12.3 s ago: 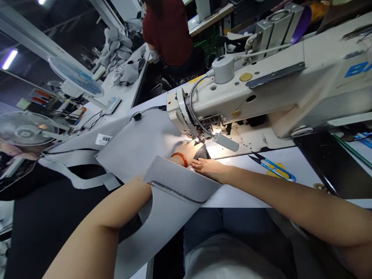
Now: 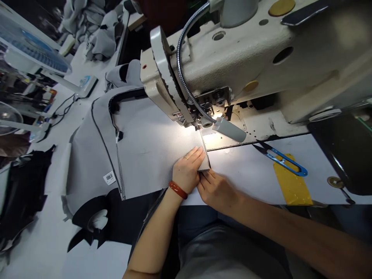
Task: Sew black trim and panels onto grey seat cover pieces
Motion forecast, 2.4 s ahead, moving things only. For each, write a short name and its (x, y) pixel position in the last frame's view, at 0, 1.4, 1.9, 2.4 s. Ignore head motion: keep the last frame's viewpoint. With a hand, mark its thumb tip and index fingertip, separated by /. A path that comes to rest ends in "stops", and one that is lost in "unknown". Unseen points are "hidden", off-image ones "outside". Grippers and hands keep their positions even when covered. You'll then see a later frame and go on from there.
grey seat cover piece: (139, 151) (126, 133) (118, 126) (117, 130)
left hand: (196, 164)/(205, 154) (191, 136)/(196, 136) (187, 135)/(189, 136) (158, 139)/(169, 130)
right hand: (200, 181)/(197, 180) (183, 157)/(185, 147) (177, 150)/(181, 138) (182, 150)/(180, 140)

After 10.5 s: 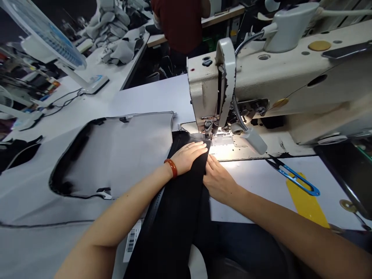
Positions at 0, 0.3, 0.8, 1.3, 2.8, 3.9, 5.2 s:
black fabric panel: (177, 213) (177, 212) (180, 212) (184, 218) (194, 209) (199, 226) (195, 212)
left hand: (195, 156)/(207, 150) (194, 155)/(207, 149) (199, 151)/(208, 146) (199, 154)/(208, 152) (201, 152)/(209, 146) (198, 153)/(195, 152) (206, 154)/(208, 155)
right hand: (203, 176)/(198, 168) (204, 175)/(198, 166) (208, 172)/(199, 166) (212, 176)/(210, 180) (264, 123)/(264, 123) (219, 161)/(219, 161) (221, 187)/(209, 178)

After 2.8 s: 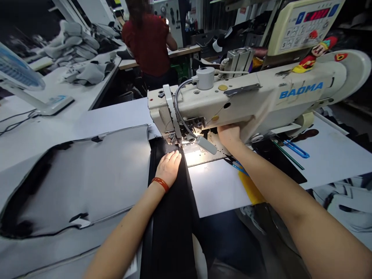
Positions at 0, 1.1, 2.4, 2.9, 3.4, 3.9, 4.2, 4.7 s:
grey seat cover piece: (81, 205) (81, 205) (81, 205) (88, 204) (86, 205) (84, 211) (90, 205) (95, 186)
black fabric panel: (171, 217) (165, 218) (170, 216) (170, 212) (169, 213) (176, 208) (177, 197) (174, 177)
small black strip: hidden (163, 159) hidden (174, 149) (172, 150) hidden hidden hidden
left hand: (175, 162)/(181, 156) (162, 160)/(162, 160) (176, 162)/(179, 163) (178, 154)/(180, 155) (180, 160)/(182, 153) (183, 176)/(186, 167) (184, 182)/(187, 174) (181, 176)/(184, 168)
right hand: (219, 132)/(220, 132) (186, 166)/(188, 166) (191, 188)/(181, 183) (197, 213)/(186, 209) (196, 207)/(190, 211) (190, 240)/(180, 247) (191, 231)/(193, 246) (186, 206)/(184, 217)

